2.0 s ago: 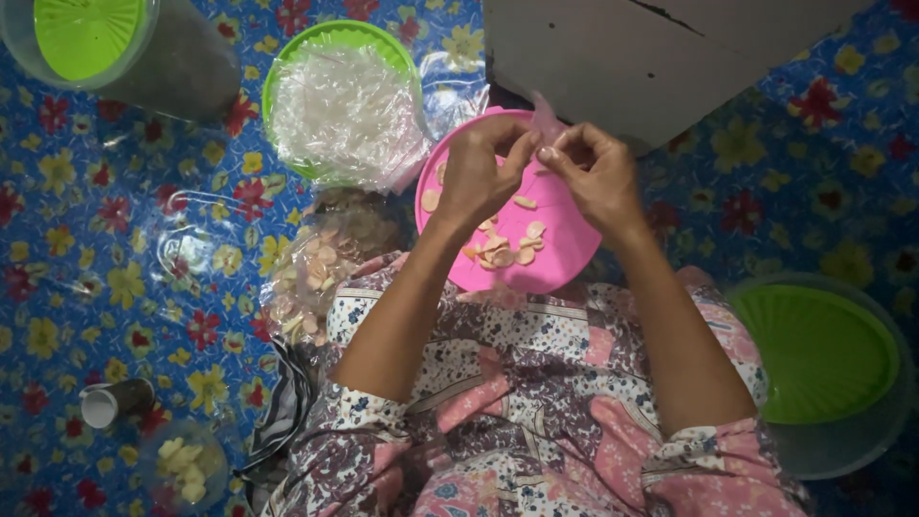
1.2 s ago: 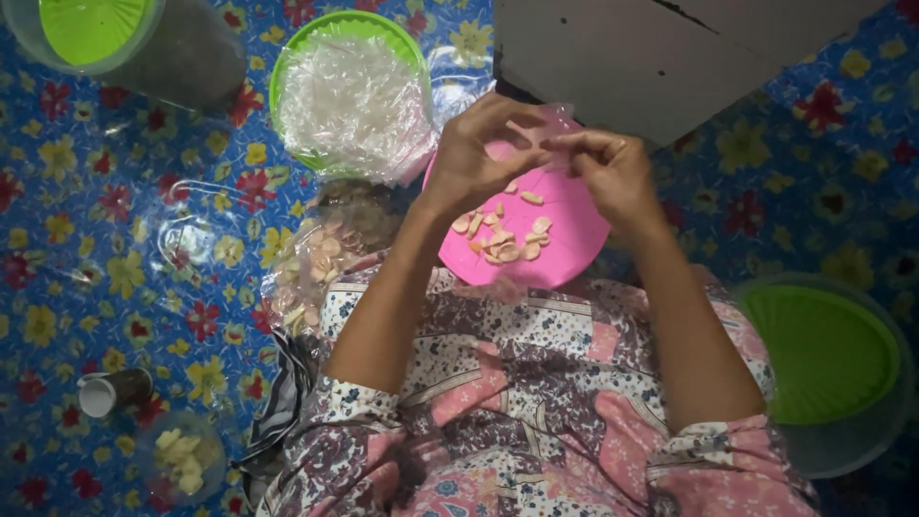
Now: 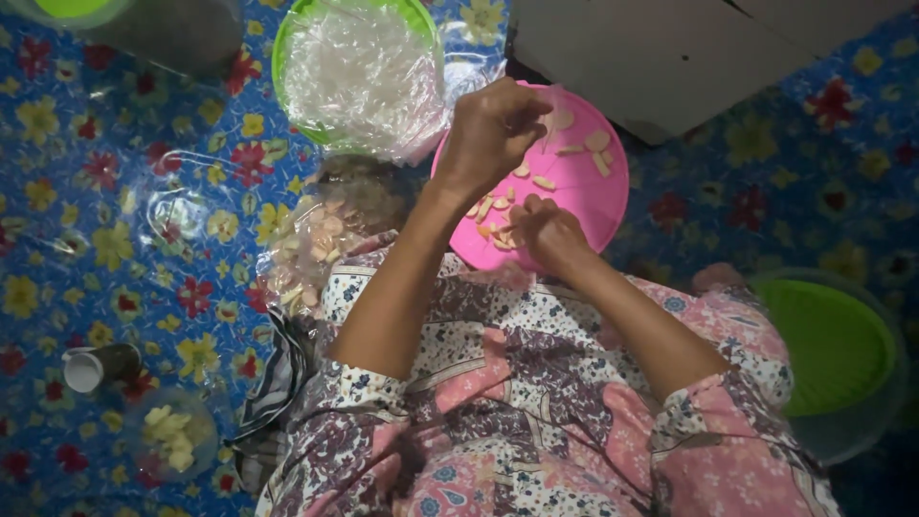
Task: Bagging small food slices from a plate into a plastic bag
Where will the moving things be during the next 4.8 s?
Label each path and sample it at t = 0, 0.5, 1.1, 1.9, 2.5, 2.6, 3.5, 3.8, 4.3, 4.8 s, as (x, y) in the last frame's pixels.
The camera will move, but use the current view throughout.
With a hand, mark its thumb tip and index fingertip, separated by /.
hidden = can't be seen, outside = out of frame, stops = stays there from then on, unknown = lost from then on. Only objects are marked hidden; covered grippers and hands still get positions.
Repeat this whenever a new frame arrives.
small clear plastic bag: (543, 118) (543, 116) (572, 122) (563, 126) (545, 113) (546, 114) (553, 123) (544, 122) (558, 124) (556, 126)
pale sausage slice: hidden (553, 160) (576, 124) (565, 129) hidden hidden hidden hidden hidden hidden
left hand: (541, 126)/(550, 111) (534, 120)/(543, 109) (559, 127)/(566, 105) (567, 140)/(573, 100) (536, 122)/(543, 95) (538, 126)/(541, 100) (550, 134)/(553, 104) (536, 132)/(537, 106) (555, 137)/(560, 106) (554, 137)/(557, 108)
right hand: (521, 231)/(520, 220) (557, 158)/(548, 171) (591, 124)/(585, 125) (574, 126)/(573, 124) (804, 45)/(842, 64) (816, 42)/(902, 38) (781, 33)/(849, 20) (778, 37)/(852, 13) (773, 29)/(843, 16) (778, 29)/(852, 17)

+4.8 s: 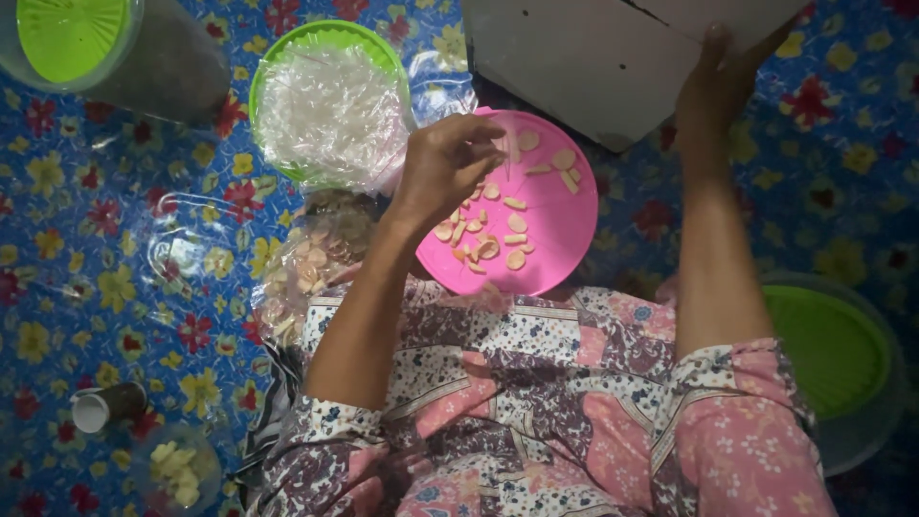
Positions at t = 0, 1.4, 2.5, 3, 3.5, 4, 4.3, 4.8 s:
small clear plastic bag: (505, 146) (488, 121) (489, 139) (492, 126) (507, 133) (488, 132) (488, 134) (514, 141)
pale sausage slice: hidden hidden hidden hidden hidden (491, 184) (528, 138) (524, 140)
left hand: (505, 158)/(504, 130) (482, 136)/(482, 113) (487, 154)/(499, 132) (486, 136)/(490, 115) (499, 142)/(507, 123) (484, 141)/(491, 125) (483, 146)/(489, 122) (509, 150)/(512, 124)
right hand: (723, 35)/(793, 18) (723, 55)/(815, 28) (494, 184)/(508, 170) (528, 178)/(532, 198) (481, 231)/(480, 222) (512, 165)/(490, 197) (536, 132)/(539, 123) (528, 132)/(526, 125)

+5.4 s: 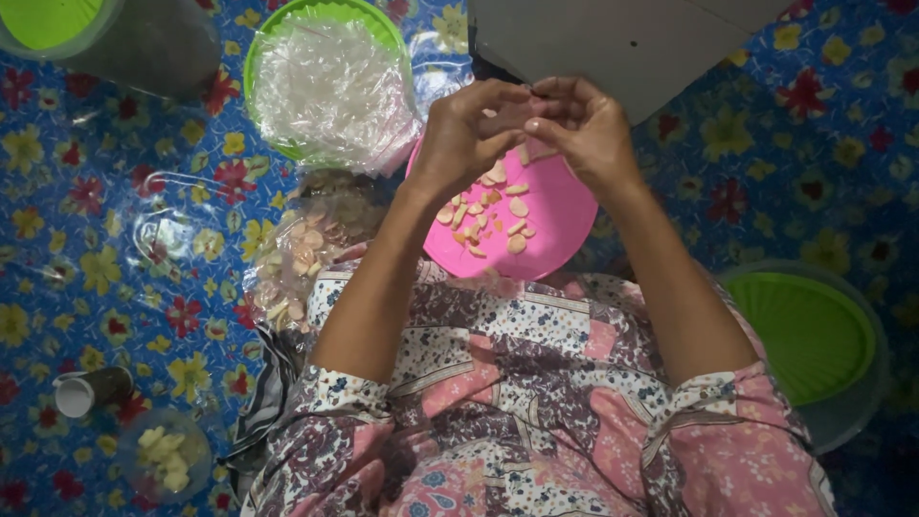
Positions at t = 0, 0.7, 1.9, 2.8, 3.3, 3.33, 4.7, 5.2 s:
small clear plastic bag: (517, 121) (497, 118) (518, 113) (531, 126) (529, 127) (529, 127) (524, 104) (522, 129)
pale sausage slice: hidden (498, 169) (536, 101) (539, 122) (537, 124) (537, 124) (533, 110) (544, 122)
left hand: (528, 137)/(527, 96) (487, 125)/(498, 99) (510, 124)/(516, 93) (530, 139)/(535, 99) (529, 139)/(534, 98) (529, 136)/(533, 97) (509, 111)/(514, 72) (530, 130)/(525, 112)
right hand: (524, 125)/(534, 94) (509, 169)/(501, 167) (541, 108)/(543, 103) (541, 120)/(534, 120) (536, 114)/(533, 113) (537, 111)/(534, 109) (548, 100)/(551, 98) (537, 117)/(540, 124)

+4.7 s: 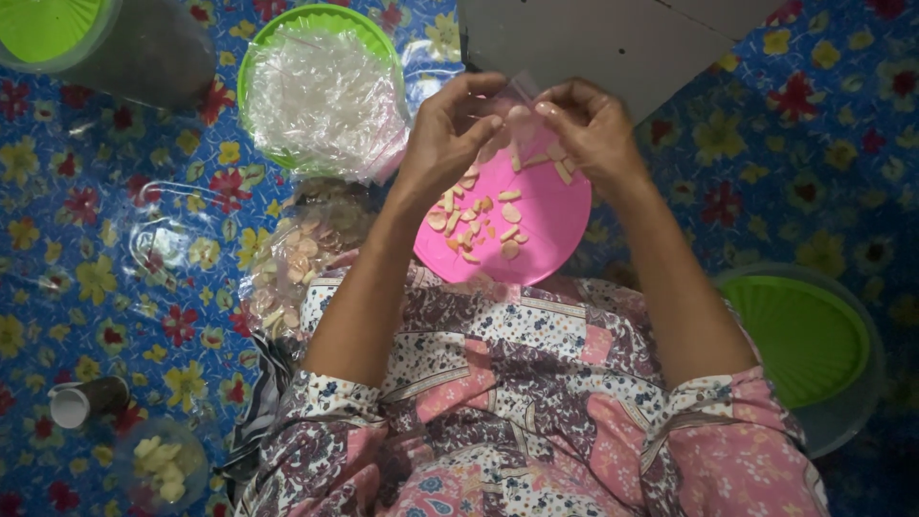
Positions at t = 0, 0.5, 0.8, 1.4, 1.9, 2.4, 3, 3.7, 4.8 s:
small clear plastic bag: (513, 112) (512, 136) (509, 141) (391, 123) (287, 263) hidden hidden hidden hidden
small clear plastic bag: hidden hidden hidden hidden hidden hidden hidden (287, 99) (501, 99)
pale sausage slice: (523, 118) (534, 129) (524, 135) (537, 116) (537, 134) (517, 152) (523, 170) (512, 217) hidden
left hand: (498, 119)/(502, 81) (519, 137)/(514, 120) (518, 126)/(508, 130) (374, 98)/(377, 100) (285, 274)/(264, 257) (312, 125)/(307, 108) (306, 113)/(278, 91) (263, 94)/(268, 76) (433, 122)/(442, 119)
right hand: (537, 108)/(539, 106) (527, 124)/(530, 131) (519, 132)/(517, 133) (530, 111)/(531, 119) (536, 127)/(521, 112) (517, 151)/(507, 129) (518, 168)/(512, 151) (530, 217)/(504, 205) (547, 110)/(553, 112)

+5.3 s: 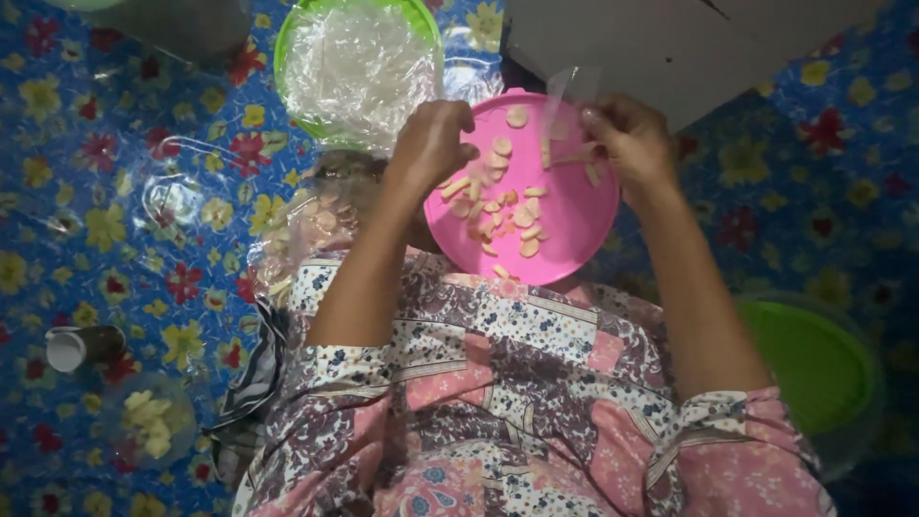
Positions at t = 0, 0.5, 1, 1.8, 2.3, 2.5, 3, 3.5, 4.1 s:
small clear plastic bag: (572, 98) (549, 112) (541, 107) (552, 105) (531, 101) (532, 104) (533, 104) (535, 105) (544, 117)
pale sausage slice: (536, 191) (536, 191) (536, 191) (536, 191) (536, 191) (536, 191) (533, 196) (562, 114) (562, 118)
left hand: (479, 153)/(471, 133) (555, 114)/(547, 112) (535, 106)/(527, 117) (539, 102)/(536, 84) (536, 118)/(535, 89) (539, 122)/(537, 91) (538, 126)/(536, 91) (536, 126)/(535, 90) (539, 123)/(544, 100)
right hand: (584, 114)/(587, 127) (552, 117)/(548, 122) (558, 113)/(569, 115) (582, 124)/(578, 121) (552, 152)/(545, 149) (534, 198)/(528, 182) (525, 201)/(543, 203) (579, 118)/(572, 113) (576, 121)/(567, 116)

